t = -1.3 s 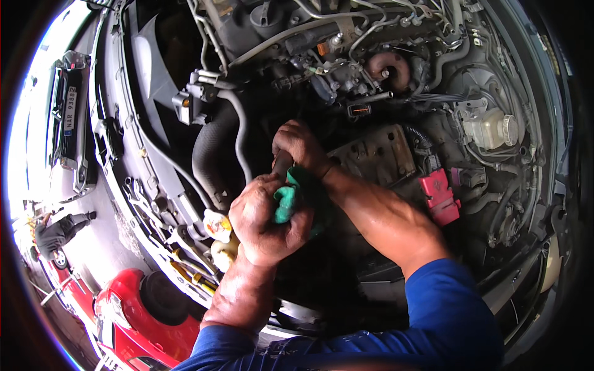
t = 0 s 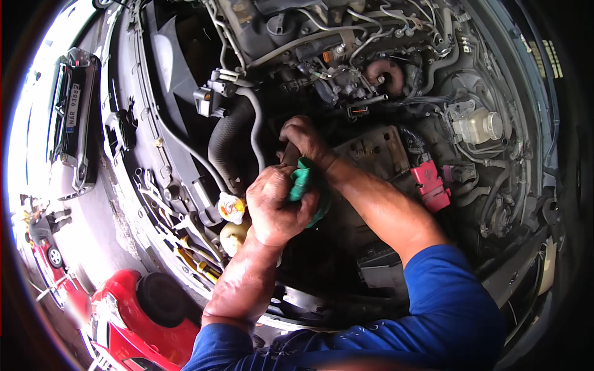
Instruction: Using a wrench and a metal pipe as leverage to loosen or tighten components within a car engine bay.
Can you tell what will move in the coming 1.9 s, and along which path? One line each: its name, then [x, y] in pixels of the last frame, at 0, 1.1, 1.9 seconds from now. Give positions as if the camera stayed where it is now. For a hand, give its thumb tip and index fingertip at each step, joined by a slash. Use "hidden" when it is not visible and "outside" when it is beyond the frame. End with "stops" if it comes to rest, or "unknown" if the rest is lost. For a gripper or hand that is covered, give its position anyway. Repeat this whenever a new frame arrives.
long metal pipe: [290, 156] [254, 278] [111, 200]
silver combination wrench: hidden [227, 145] [151, 146]
green rag: [303, 185] [281, 348] [159, 241]
left hand: [307, 187]/[301, 174] [294, 343]/[259, 333] [139, 233]/[129, 220]
right hand: [281, 151]/[282, 138] [248, 195]/[233, 190] [175, 160]/[162, 158]

